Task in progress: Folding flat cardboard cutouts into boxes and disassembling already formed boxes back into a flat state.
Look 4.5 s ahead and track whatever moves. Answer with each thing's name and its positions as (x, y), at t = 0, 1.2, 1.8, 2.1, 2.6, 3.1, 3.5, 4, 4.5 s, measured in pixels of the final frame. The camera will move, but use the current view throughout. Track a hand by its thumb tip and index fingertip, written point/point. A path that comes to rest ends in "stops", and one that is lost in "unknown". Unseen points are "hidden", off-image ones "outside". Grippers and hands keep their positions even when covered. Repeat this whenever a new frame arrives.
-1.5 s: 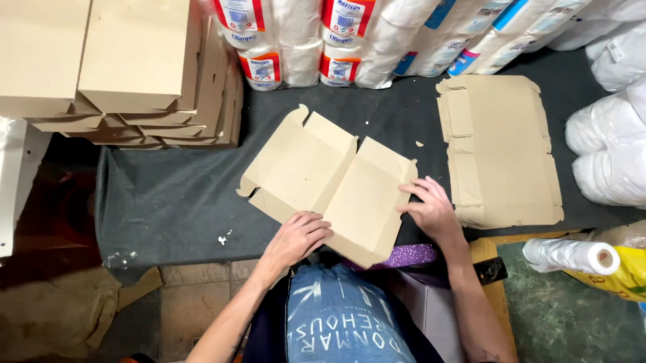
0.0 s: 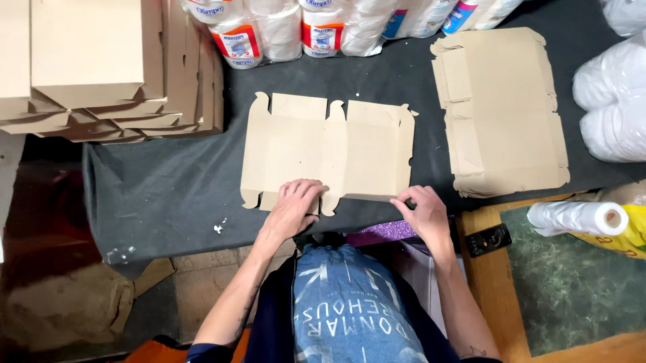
brown cardboard box cutout: (328, 153) (323, 148) (322, 141) (327, 139) (331, 137) (320, 135) (301, 139) (298, 142) (296, 139)
left hand: (318, 227)/(325, 192) (296, 202)/(292, 188) (272, 204)/(273, 202) (278, 199)/(281, 199) (288, 197)/(285, 197) (258, 199)/(269, 181) (316, 216)/(316, 215) (317, 210)/(313, 196) (330, 191)/(330, 197)
right hand: (393, 202)/(399, 203) (314, 193)/(312, 180) (305, 195)/(299, 187) (306, 194)/(300, 184) (301, 195)/(295, 185) (315, 210)/(321, 209) (349, 190)/(333, 182) (357, 221)/(357, 212) (354, 202)/(360, 202)

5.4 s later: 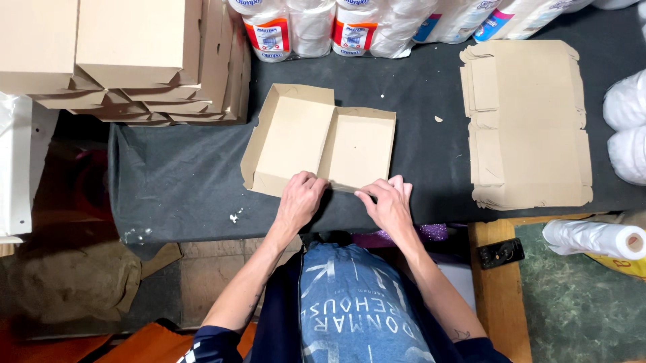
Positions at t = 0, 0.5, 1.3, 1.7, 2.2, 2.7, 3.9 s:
brown cardboard box cutout: (319, 141) (320, 144) (366, 151) (357, 149) (358, 149) (361, 148) (338, 148)
left hand: (326, 187)/(323, 188) (328, 191)/(335, 187) (299, 204)/(299, 198) (298, 194)/(301, 190) (298, 189)/(300, 189) (311, 194)/(306, 189) (302, 183)/(301, 167)
right hand: (357, 194)/(360, 195) (352, 196)/(353, 196) (338, 224)/(331, 204) (337, 192)/(328, 189) (340, 191)/(329, 189) (340, 197)/(331, 192) (307, 195)/(314, 186)

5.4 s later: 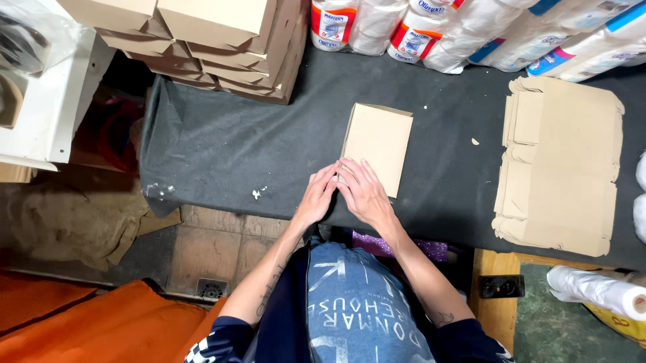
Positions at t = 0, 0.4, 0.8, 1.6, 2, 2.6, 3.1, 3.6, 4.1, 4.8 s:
brown cardboard box cutout: (376, 147) (371, 145) (184, 143) (175, 130) stops
brown cardboard box cutout: (560, 165) (560, 165) (560, 165) (575, 168) (582, 167) (567, 165) (583, 182) (540, 135) (355, 162) (363, 154)
left hand: (337, 179)/(341, 161) (357, 190)/(339, 160) (214, 188)/(227, 178) (314, 194)/(313, 194) (319, 194)/(317, 193) (318, 192)/(315, 192) (317, 196)/(316, 192) (332, 188)/(319, 167) (365, 219)/(361, 215) (391, 213)/(390, 215)
right hand: (337, 183)/(335, 170) (372, 173)/(398, 154) (356, 201)/(354, 187) (518, 232)/(557, 250) (526, 225)/(564, 247) (519, 219)/(557, 252) (573, 222)/(587, 237) (468, 226)/(477, 186) (434, 196)/(415, 200) (414, 225)/(413, 219)

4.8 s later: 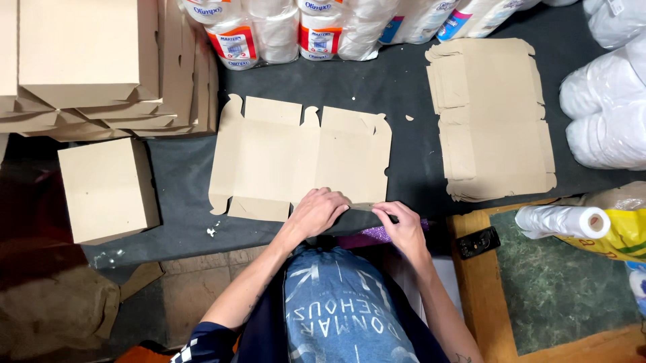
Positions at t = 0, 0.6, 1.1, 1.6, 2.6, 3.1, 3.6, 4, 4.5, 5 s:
brown cardboard box cutout: (302, 159) (304, 158) (303, 159) (299, 159) (290, 152) (295, 149) (299, 141) (305, 128) (304, 137) (305, 130)
left hand: (349, 207)/(349, 209) (294, 223)/(298, 205) (287, 221)/(294, 207) (278, 201)/(279, 203) (249, 219)/(250, 219) (262, 214)/(262, 211) (278, 216)/(274, 198) (272, 204)/(274, 200) (317, 214)/(319, 198) (336, 186)/(333, 189)
right hand: (375, 211)/(372, 206) (366, 209)/(364, 203) (349, 202)/(339, 194) (309, 205)/(312, 203) (290, 213)/(281, 199) (284, 206)/(283, 199) (298, 206)/(294, 204) (351, 182)/(354, 164) (352, 216)/(353, 208) (355, 198)/(356, 195)

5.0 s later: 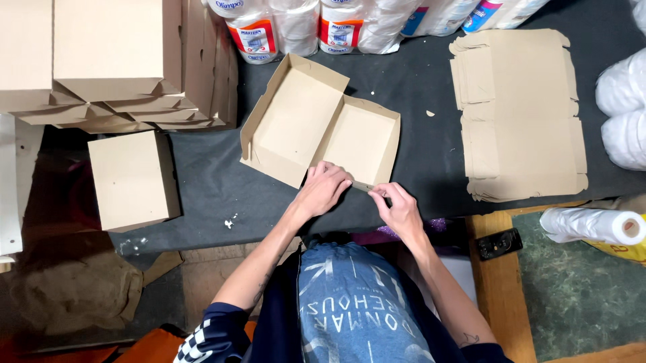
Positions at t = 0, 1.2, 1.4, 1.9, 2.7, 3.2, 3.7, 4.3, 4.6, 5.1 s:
brown cardboard box cutout: (321, 126) (324, 124) (323, 124) (324, 129) (354, 143) (348, 147) (350, 148) (356, 148) (355, 147) (336, 146)
left hand: (352, 183)/(348, 186) (322, 182)/(322, 177) (316, 181)/(321, 172) (322, 179)/(332, 174) (312, 195)/(313, 186) (289, 193)/(286, 186) (287, 194)/(289, 190) (302, 188)/(302, 188) (302, 192)/(302, 181) (300, 180)/(298, 165)
right hand: (370, 195)/(372, 192) (361, 184)/(365, 183) (362, 184)/(366, 184) (360, 183)/(367, 183) (373, 185)/(371, 185) (325, 187)/(322, 183) (330, 182)/(323, 180) (320, 189)/(318, 187) (327, 195)/(319, 190) (347, 184)/(348, 154)

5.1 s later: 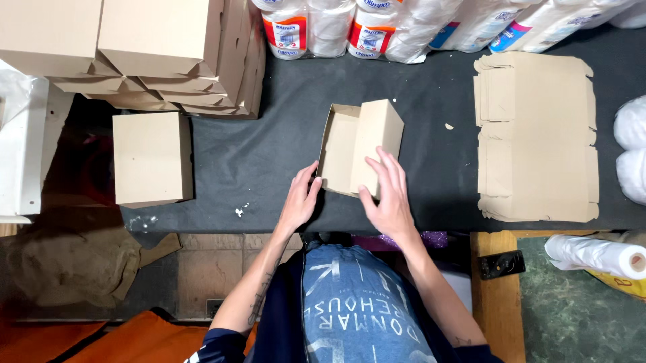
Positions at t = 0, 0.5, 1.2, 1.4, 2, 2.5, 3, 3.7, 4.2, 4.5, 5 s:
brown cardboard box cutout: (360, 148) (347, 148) (341, 152) (271, 157) (112, 155) (167, 155) stops
brown cardboard box cutout: (536, 136) (536, 136) (536, 136) (536, 136) (536, 136) (535, 137) (535, 138) (594, 166) (342, 164) (339, 154) (340, 149)
left hand: (319, 178)/(317, 163) (312, 181)/(314, 165) (337, 194)/(323, 172) (293, 199)/(268, 181) (168, 198)/(171, 189) (270, 201)/(267, 202) (295, 214)/(301, 215) (308, 208)/(311, 203) (323, 208)/(341, 199) (359, 209)/(352, 208) (371, 207)/(371, 208)
right hand: (367, 187)/(371, 158) (312, 180)/(321, 153) (346, 180)/(371, 156) (323, 199)/(335, 170) (395, 190)/(397, 180) (511, 199)/(553, 217) (514, 200)/(545, 218) (572, 177)/(589, 206) (422, 205)/(404, 212) (408, 218)/(396, 210) (396, 219)/(399, 219)

